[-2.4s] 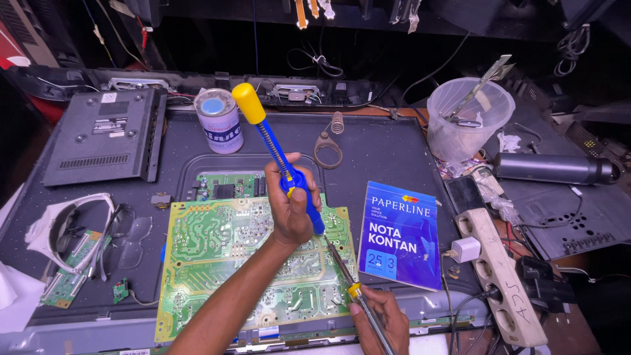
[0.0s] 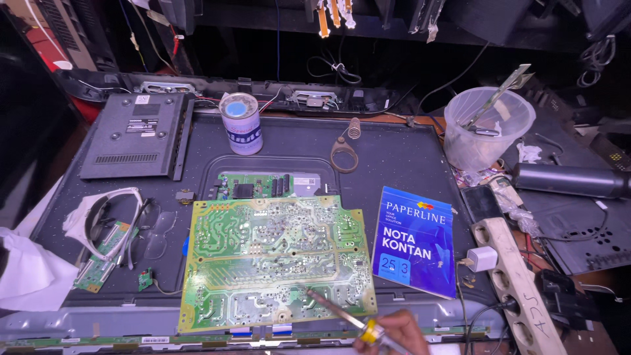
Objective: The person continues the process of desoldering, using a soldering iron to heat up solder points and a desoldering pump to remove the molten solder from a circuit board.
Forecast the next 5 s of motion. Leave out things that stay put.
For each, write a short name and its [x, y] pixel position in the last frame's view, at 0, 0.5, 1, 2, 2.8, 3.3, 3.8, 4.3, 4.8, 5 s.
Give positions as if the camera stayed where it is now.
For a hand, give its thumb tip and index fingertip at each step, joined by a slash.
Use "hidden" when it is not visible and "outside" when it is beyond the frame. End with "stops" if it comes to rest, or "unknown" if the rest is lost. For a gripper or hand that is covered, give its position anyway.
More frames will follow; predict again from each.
blue and yellow desoldering pump: hidden hidden [317, 341] [288, 285] [284, 267] [281, 175] [298, 167] [299, 169] stops
soldering iron with yellow collar: [371, 331] [342, 335] [387, 276] [376, 272] [379, 280] [378, 278] [381, 278] [378, 281] stops
right hand: [381, 333]/[383, 328] [339, 351]/[349, 333] [389, 291]/[394, 273] [380, 285]/[381, 269] [385, 291]/[387, 278] [383, 291]/[385, 275] [386, 292]/[388, 276] [383, 294]/[385, 278] [380, 296]/[384, 280] [379, 295]/[384, 284]

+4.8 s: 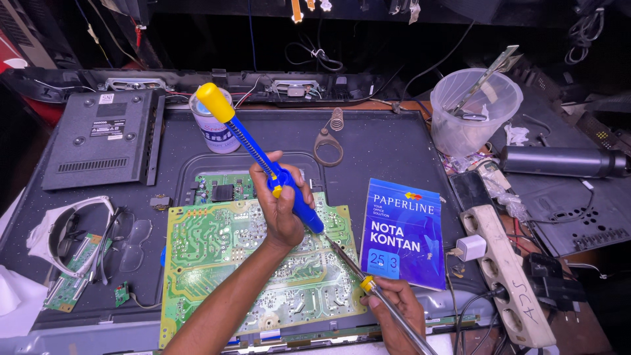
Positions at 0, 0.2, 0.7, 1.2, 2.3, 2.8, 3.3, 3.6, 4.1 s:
blue and yellow desoldering pump: [277, 177] [279, 178] [284, 178] [286, 219] hidden hidden [309, 353] [249, 237] [277, 182]
soldering iron with yellow collar: [368, 284] [367, 286] [365, 286] [380, 284] [367, 322] [383, 298] [400, 273] [364, 294] [358, 294]
left hand: [288, 186]/[280, 160] [290, 187]/[282, 161] [295, 188]/[288, 162] [305, 248]/[298, 207] unknown
right hand: [371, 298]/[375, 281] [370, 297]/[375, 284] [367, 299]/[373, 285] [381, 299]/[389, 281] [374, 336]/[373, 321] unknown

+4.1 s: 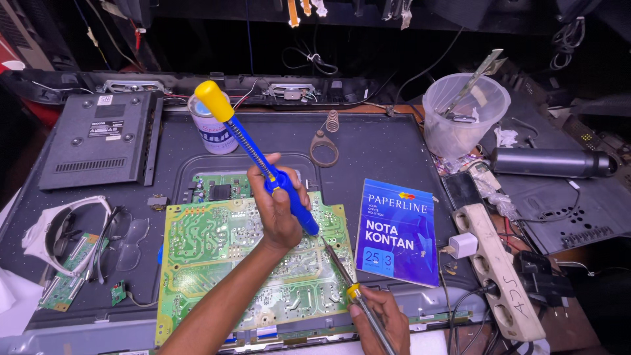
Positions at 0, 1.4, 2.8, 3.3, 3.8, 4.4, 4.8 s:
blue and yellow desoldering pump: [275, 178] [288, 183] hidden hidden [292, 348] [240, 189] [252, 191]
soldering iron with yellow collar: [354, 291] [353, 290] [374, 325] [314, 354] [385, 279] [343, 288] [342, 289]
left hand: [279, 190]/[278, 161] [295, 198]/[293, 167] unknown
right hand: [353, 308]/[359, 291] [351, 308]/[358, 290] outside/[380, 319] [329, 352]/[323, 334] [385, 299]/[396, 280] [345, 306]/[349, 288] [343, 306]/[348, 287]

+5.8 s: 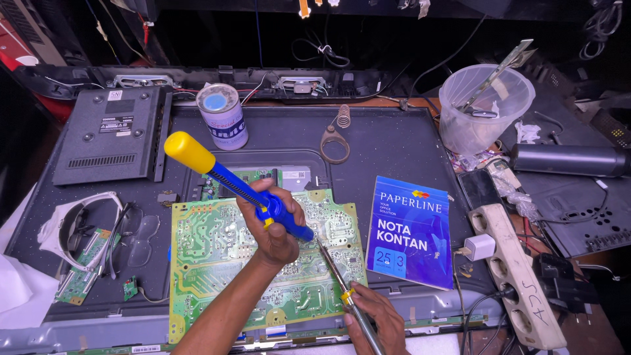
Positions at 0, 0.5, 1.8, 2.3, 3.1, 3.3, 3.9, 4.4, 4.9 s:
right hand: [346, 316]/[353, 298] [353, 313]/[355, 296] [358, 311]/[362, 293] stops

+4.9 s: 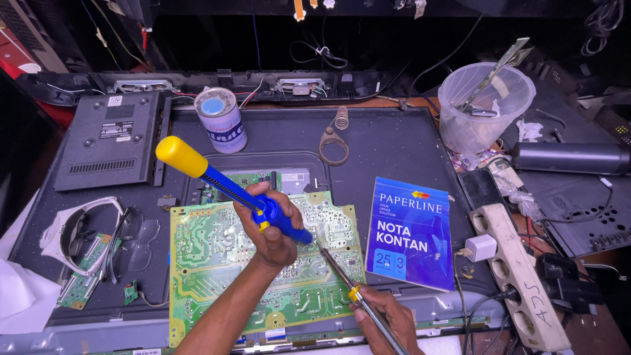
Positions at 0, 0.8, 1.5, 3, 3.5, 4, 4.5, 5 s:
blue and yellow desoldering pump: [264, 210] [265, 207] [275, 207] hidden hidden [305, 337] [283, 255] [275, 274]
soldering iron with yellow collar: [355, 293] [351, 293] [352, 294] [346, 353] [365, 273] [385, 186] [351, 155] [348, 145]
right hand: [358, 313]/[360, 293] [355, 314]/[356, 293] [356, 314]/[356, 293] [377, 350]/[359, 348] unknown

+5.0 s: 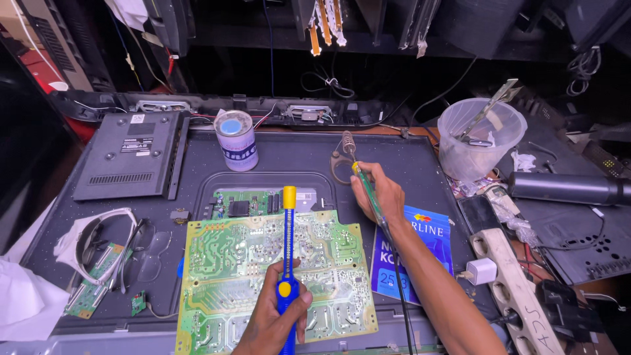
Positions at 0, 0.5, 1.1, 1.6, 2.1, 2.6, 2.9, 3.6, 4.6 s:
blue and yellow desoldering pump: [287, 286] [288, 293] [294, 303] [284, 306] [284, 281] stops
soldering iron with yellow collar: [357, 168] [367, 173] [385, 199] [386, 204] stops
metal coil soldering iron stand: [344, 160] [351, 161] [368, 184] stops
left hand: [311, 293]/[302, 264] [313, 301]/[304, 270] [318, 314]/[309, 282] [307, 317]/[298, 287] [307, 291]/[288, 257] stops
right hand: [355, 179]/[361, 166] [362, 191]/[368, 176] [383, 220]/[386, 198] [399, 221]/[392, 196] [330, 291]/[343, 233] [320, 308]/[337, 242] [324, 317]/[336, 254] [353, 332]/[352, 327] [314, 309]/[328, 254]

